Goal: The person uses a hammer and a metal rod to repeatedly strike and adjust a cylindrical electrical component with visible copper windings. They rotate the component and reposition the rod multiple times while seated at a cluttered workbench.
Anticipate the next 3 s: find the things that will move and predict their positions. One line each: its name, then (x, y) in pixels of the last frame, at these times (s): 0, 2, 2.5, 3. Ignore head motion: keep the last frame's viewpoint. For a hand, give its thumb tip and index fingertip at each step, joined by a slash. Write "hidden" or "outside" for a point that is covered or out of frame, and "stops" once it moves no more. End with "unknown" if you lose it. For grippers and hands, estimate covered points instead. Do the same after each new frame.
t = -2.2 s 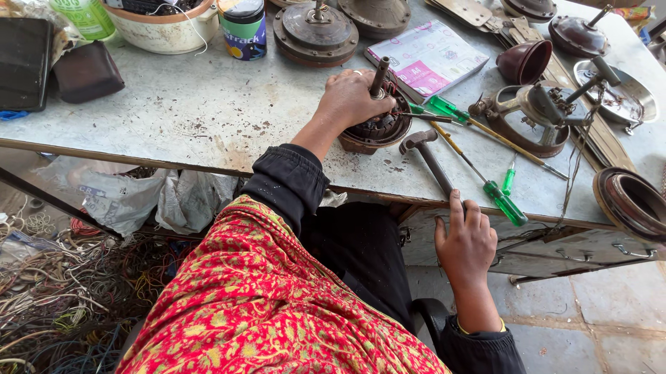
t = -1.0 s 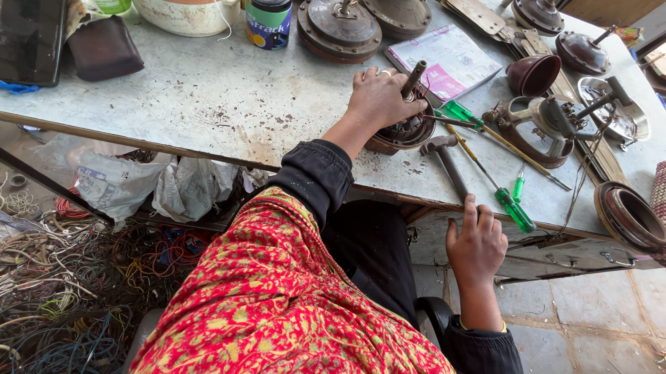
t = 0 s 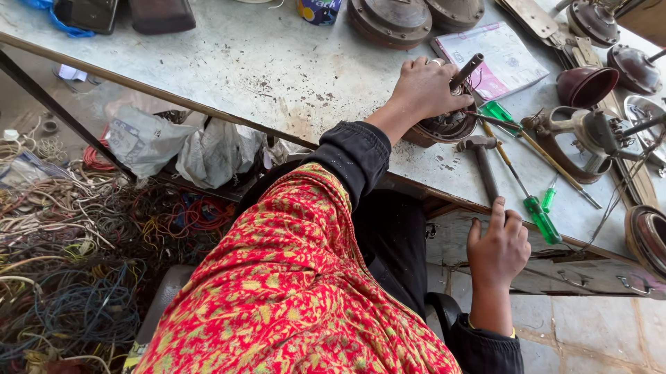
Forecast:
right hand: (476, 222)/(502, 200) (494, 232)/(514, 213) (497, 230)/(515, 212) (486, 231)/(510, 216)

